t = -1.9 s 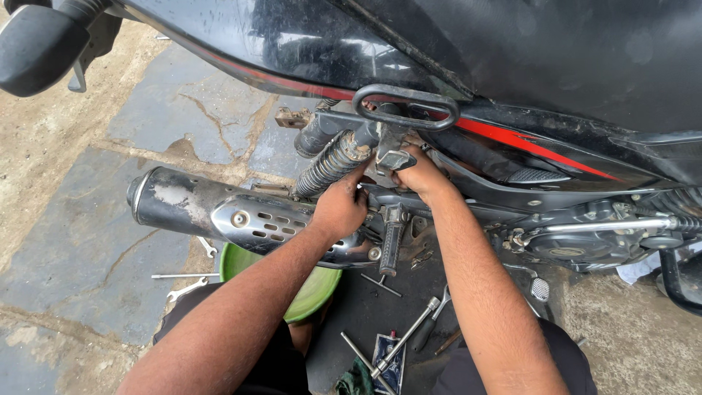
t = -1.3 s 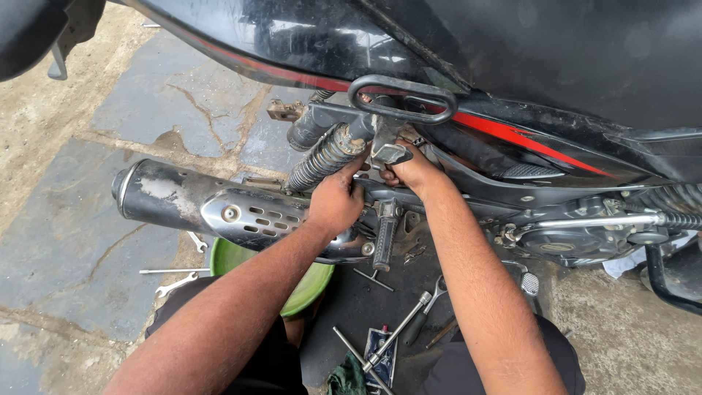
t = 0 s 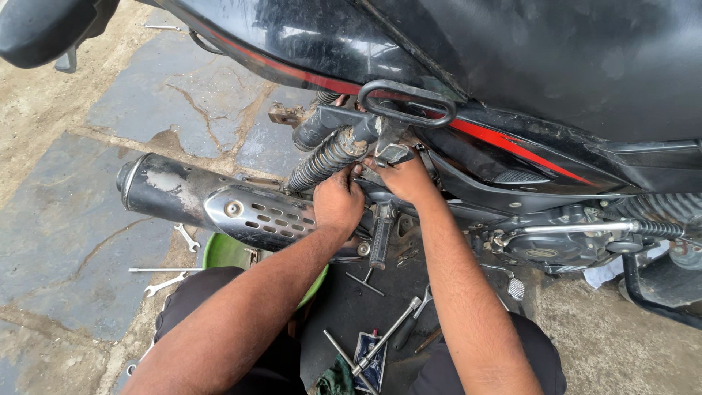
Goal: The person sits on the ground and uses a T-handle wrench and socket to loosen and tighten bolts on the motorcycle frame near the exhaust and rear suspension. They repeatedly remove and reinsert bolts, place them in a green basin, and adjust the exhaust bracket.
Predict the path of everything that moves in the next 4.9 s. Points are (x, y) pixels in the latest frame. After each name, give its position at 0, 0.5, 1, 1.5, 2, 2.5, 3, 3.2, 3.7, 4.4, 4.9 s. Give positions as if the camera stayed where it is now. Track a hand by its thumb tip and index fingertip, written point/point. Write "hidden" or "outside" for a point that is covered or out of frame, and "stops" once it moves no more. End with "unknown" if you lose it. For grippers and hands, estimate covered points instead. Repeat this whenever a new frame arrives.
left hand: (356, 171)/(357, 171) (354, 189)/(351, 184) (359, 189)/(355, 184) (357, 197)/(352, 185) (362, 212)/(353, 195) (351, 221)/(346, 194) (355, 218)/(347, 186) (353, 216)/(349, 184) (356, 217)/(351, 185) (356, 221)/(354, 182) (356, 221)/(352, 179)
right hand: (365, 164)/(368, 156) (370, 166)/(369, 164) (368, 180)/(364, 176) (375, 180)/(365, 176) (372, 176)/(365, 168) (366, 185)/(358, 181) (362, 184)/(355, 177) (363, 176)/(357, 166) (366, 172)/(363, 167) (367, 187)/(363, 184) (370, 189)/(367, 181)

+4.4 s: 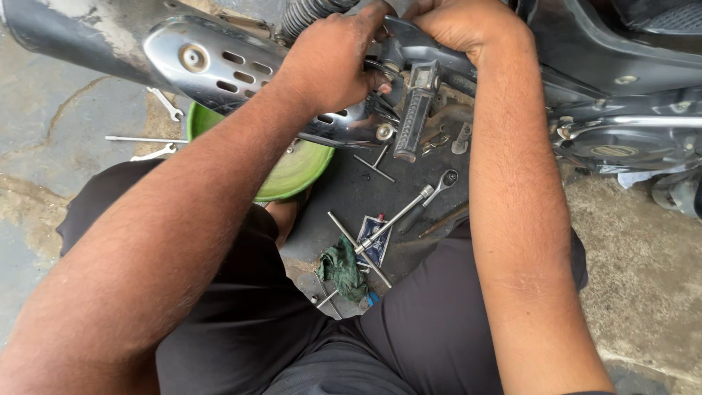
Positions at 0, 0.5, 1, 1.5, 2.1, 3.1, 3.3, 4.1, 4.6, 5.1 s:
left hand: (382, 86)/(386, 18) (381, 86)/(382, 11) (382, 86)/(379, 18) (384, 88)/(388, 3) (383, 87)/(387, 6) (381, 85)/(384, 8) (386, 85)/(387, 2) (378, 85)/(377, 8) (379, 87)/outside (386, 86)/(402, 3)
right hand: (402, 32)/(395, 26) (406, 35)/(402, 22) (400, 36)/(396, 29) (399, 34)/(396, 27) (397, 31)/(390, 22) outside/(402, 5) outside/(401, 0) (400, 39)/(393, 23) (401, 33)/(396, 24) (420, 20)/(430, 27)

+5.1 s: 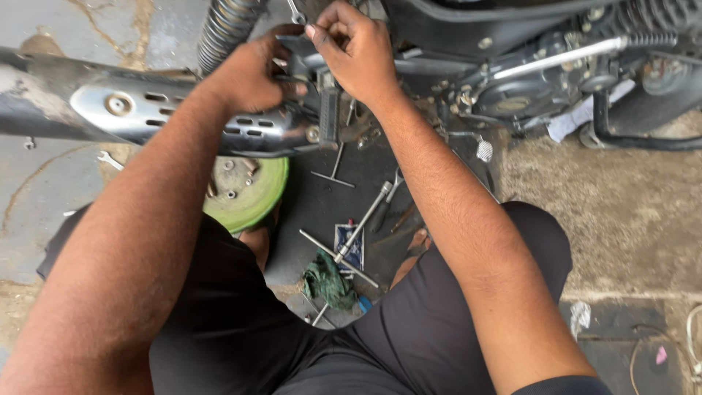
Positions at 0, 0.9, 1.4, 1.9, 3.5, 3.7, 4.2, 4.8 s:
T-handle socket wrench: (338, 160) (338, 160) (338, 160) (337, 177) (376, 241) (338, 252) (272, 260) (321, 248)
small open-ended spanner: hidden hidden hidden hidden hidden (109, 174) (297, 295) hidden
left hand: (302, 94)/(296, 25) (293, 113)/(292, 62) (261, 97)/(258, 81) (260, 96)/(248, 77) (123, 202)/(122, 205) (103, 182)/(104, 167) (284, 309)/(289, 304) (340, 340)/(327, 306)
right hand: (310, 33)/(320, 37) (338, 270)/(341, 252) (402, 188)/(406, 191) (326, 172)/(335, 181) (403, 263)/(397, 253) (361, 279)/(367, 280) (298, 304)/(279, 303) (341, 300)/(330, 293)

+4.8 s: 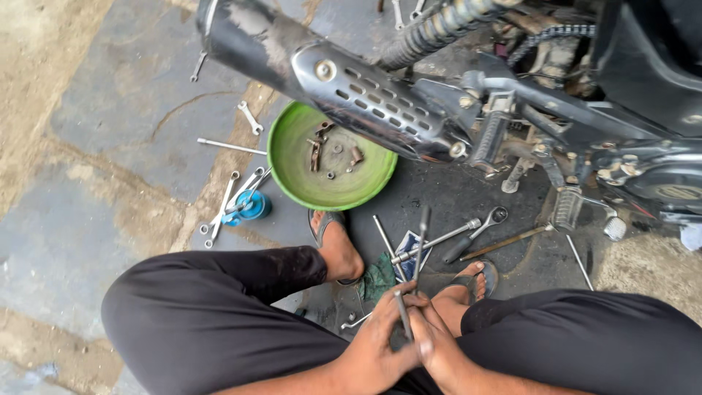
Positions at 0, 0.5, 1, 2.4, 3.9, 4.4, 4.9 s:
T-handle socket wrench: (419, 258) (391, 247) (353, 231) (343, 217) (383, 261) (388, 257) (381, 261)
small open-ended spanner: hidden hidden hidden (356, 291) (465, 209) (467, 212) (461, 212)
left hand: (419, 352)/(414, 315) (387, 308)/(405, 293) (324, 278)/(345, 252) (330, 268)/(345, 247) (370, 294)/(376, 300) (371, 296)/(374, 302) (366, 280)/(371, 288)
right hand: (413, 314)/(400, 302) (390, 319)/(389, 314) (419, 273)/(419, 265) (356, 301)/(370, 284) (452, 209)/(462, 211) (452, 206)/(463, 206) (449, 205)/(453, 205)

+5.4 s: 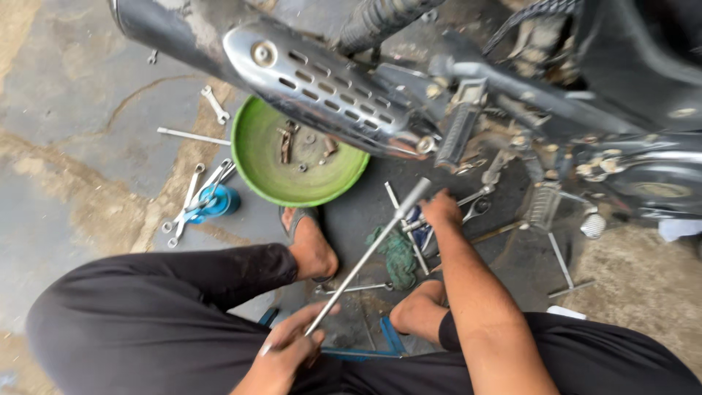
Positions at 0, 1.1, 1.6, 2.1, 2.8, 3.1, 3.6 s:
T-handle socket wrench: (353, 272) (372, 197) (378, 193) (384, 193) (385, 191) (388, 189) (385, 206)
left hand: (319, 339)/(333, 315) (340, 280)/(361, 255) (342, 283)/(361, 259) (358, 276)/(371, 253) (376, 295)/(368, 250) (364, 304)/(373, 248) (383, 301)/(363, 301)
right hand: (418, 200)/(443, 194) (482, 43)/(460, 27) (466, 63)/(445, 48) (457, 64)/(446, 49) (452, 44)/(446, 56) (449, 44)/(444, 46) (456, 49)/(460, 50)

